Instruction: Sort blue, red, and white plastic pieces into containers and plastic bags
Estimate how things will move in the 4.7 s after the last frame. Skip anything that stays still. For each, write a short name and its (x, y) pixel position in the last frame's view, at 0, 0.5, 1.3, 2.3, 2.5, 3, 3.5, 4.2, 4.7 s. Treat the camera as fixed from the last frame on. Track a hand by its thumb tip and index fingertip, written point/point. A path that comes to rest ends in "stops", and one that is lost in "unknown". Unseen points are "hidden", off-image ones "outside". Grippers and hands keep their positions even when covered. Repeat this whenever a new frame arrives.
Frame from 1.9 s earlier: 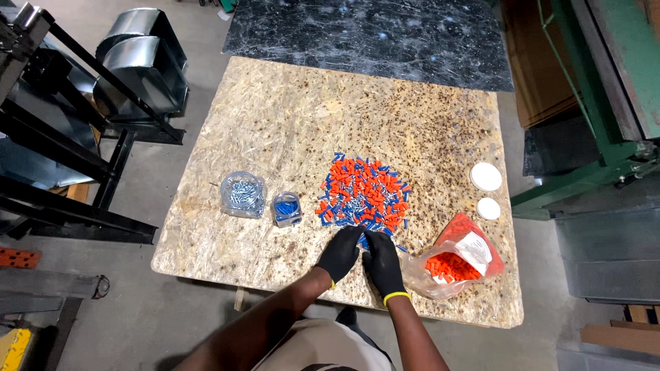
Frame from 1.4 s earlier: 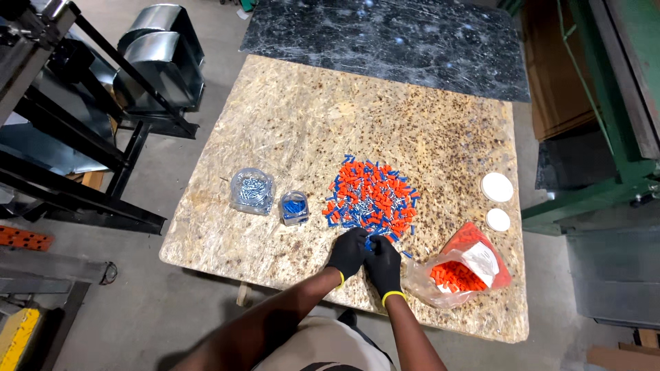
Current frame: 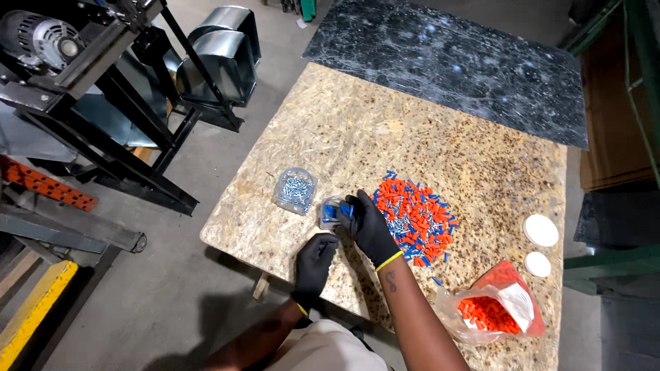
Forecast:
bunch of blue plastic pieces: hidden hidden (385, 252) (384, 251) (380, 249) (378, 259) (376, 265) (384, 272) (391, 278)
left hand: (331, 238)/(336, 234) (353, 256)/(358, 256) (384, 251)/(389, 233) (374, 247)/(387, 234) (372, 246)/(383, 230) (370, 250)/(378, 234) (379, 265)/(382, 253) (376, 265)/(374, 265) (367, 256)/(370, 251)
right hand: (360, 191)/(349, 193) (373, 218)/(364, 218) (384, 258)/(391, 244) (381, 258)/(390, 239) (375, 257)/(386, 236) (377, 258)/(378, 252) (379, 264)/(379, 259) (384, 273)/(379, 272) (391, 271)/(393, 264)

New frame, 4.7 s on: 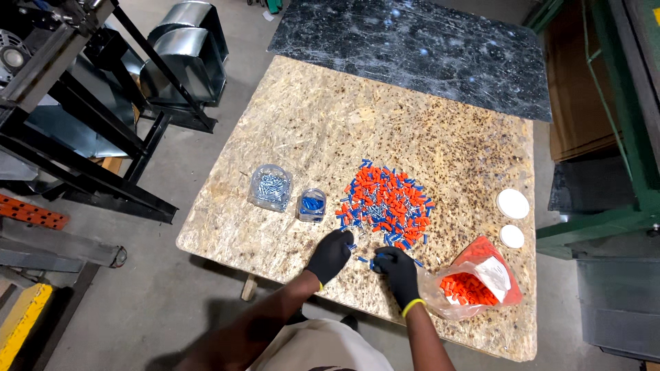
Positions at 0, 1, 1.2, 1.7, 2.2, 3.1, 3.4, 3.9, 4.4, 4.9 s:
bunch of blue plastic pieces: (374, 266) (329, 203) (327, 201) hidden hidden hidden hidden hidden hidden hidden
left hand: (349, 246)/(353, 242) (312, 190)/(318, 186) (311, 194)/(318, 185) (305, 192)/(315, 182) (352, 257)/(361, 248) (325, 248)/(334, 244) (324, 243)/(331, 243) (310, 199)/(319, 184) (334, 242)/(338, 232) (344, 228)/(347, 215)
right hand: (375, 259)/(376, 252) (347, 188)/(330, 191) (345, 184)/(327, 190) (357, 185)/(342, 184) (350, 260)/(348, 255) (358, 263)/(350, 255) (359, 261)/(352, 250) (328, 199)/(333, 202) (356, 216)/(356, 212) (347, 244)/(346, 230)

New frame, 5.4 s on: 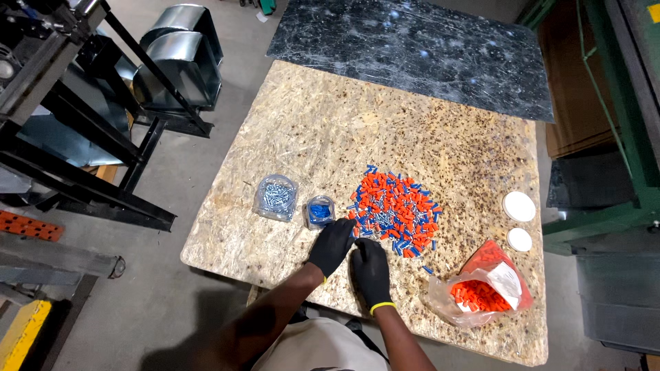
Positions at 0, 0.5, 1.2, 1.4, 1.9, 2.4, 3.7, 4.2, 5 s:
bunch of blue plastic pieces: hidden hidden hidden hidden hidden hidden (325, 245) (321, 208) hidden
left hand: (355, 236)/(356, 219) (355, 237)/(356, 220) (345, 245)/(351, 234) (340, 250)/(347, 240) (334, 250)/(339, 247) (332, 252)/(335, 245) (341, 243)/(334, 243) (324, 210)/(328, 197) (355, 244)/(364, 228)
right hand: (354, 248)/(355, 240) (355, 244)/(359, 231) (358, 251)/(356, 241) (356, 252)/(353, 241) (347, 256)/(343, 242) (329, 250)/(331, 244) (337, 244)/(335, 239) (336, 207)/(335, 201) (382, 261)/(385, 252)

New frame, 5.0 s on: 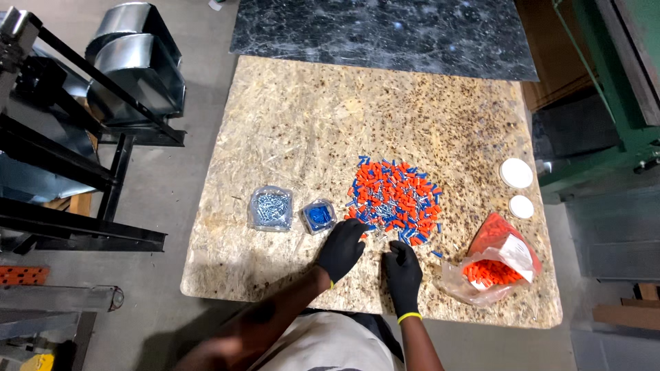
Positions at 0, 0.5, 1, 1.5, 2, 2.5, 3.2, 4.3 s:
bunch of red plastic pieces: hidden hidden (390, 269) (391, 269) (385, 273) (386, 271) (418, 285) hidden
left hand: (360, 243)/(367, 226) (377, 250)/(381, 238) (343, 224)/(353, 209) (344, 228)/(352, 213) (352, 250)/(354, 244) (392, 267)/(396, 255) (424, 262)/(426, 256) (424, 239)/(409, 226)
right hand: (391, 256)/(391, 246) (394, 254)/(382, 245) (400, 255)/(384, 250) (396, 259)/(382, 253) (388, 266)/(377, 259) (395, 258)/(379, 252) (422, 285)/(417, 269) (435, 283)/(422, 275)

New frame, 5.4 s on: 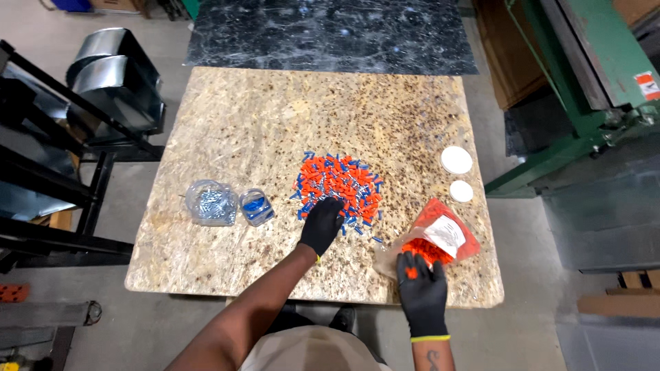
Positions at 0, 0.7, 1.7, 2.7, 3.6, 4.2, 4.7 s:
bunch of red plastic pieces: hidden hidden hidden (343, 189) (392, 271) hidden hidden
left hand: (341, 217)/(344, 203) (343, 211)/(348, 203) (339, 198)/(342, 189) (339, 189)/(346, 185) (383, 260)/(395, 257) (369, 220)/(382, 205) (378, 212)/(379, 210)
right hand: (433, 262)/(418, 255) (409, 267)/(392, 258) (417, 263)/(395, 251) (404, 268)/(385, 256) (402, 262)/(391, 250) (453, 267)/(439, 259) (431, 270)/(418, 257)

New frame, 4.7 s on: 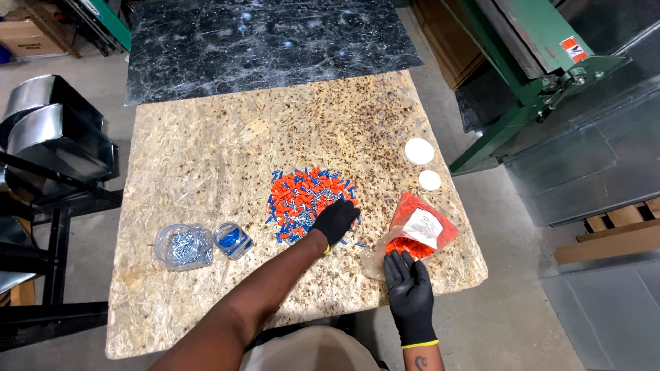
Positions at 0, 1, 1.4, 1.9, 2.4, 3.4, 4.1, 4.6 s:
bunch of red plastic pieces: hidden hidden hidden hidden (337, 204) (377, 257) hidden hidden
left hand: (357, 217)/(358, 214) (350, 214)/(354, 213) (345, 209)/(351, 205) (335, 206)/(341, 201) (339, 204)/(342, 193) (374, 251)/(384, 240) (301, 237)/(304, 227) (321, 249)/(317, 239)
right hand: (419, 262)/(405, 252) (406, 268)/(394, 259) (392, 262)/(380, 251) (364, 236)/(355, 230) (352, 211)/(343, 206) (391, 247)/(379, 238) (396, 260)/(411, 244) (329, 256)/(324, 253)

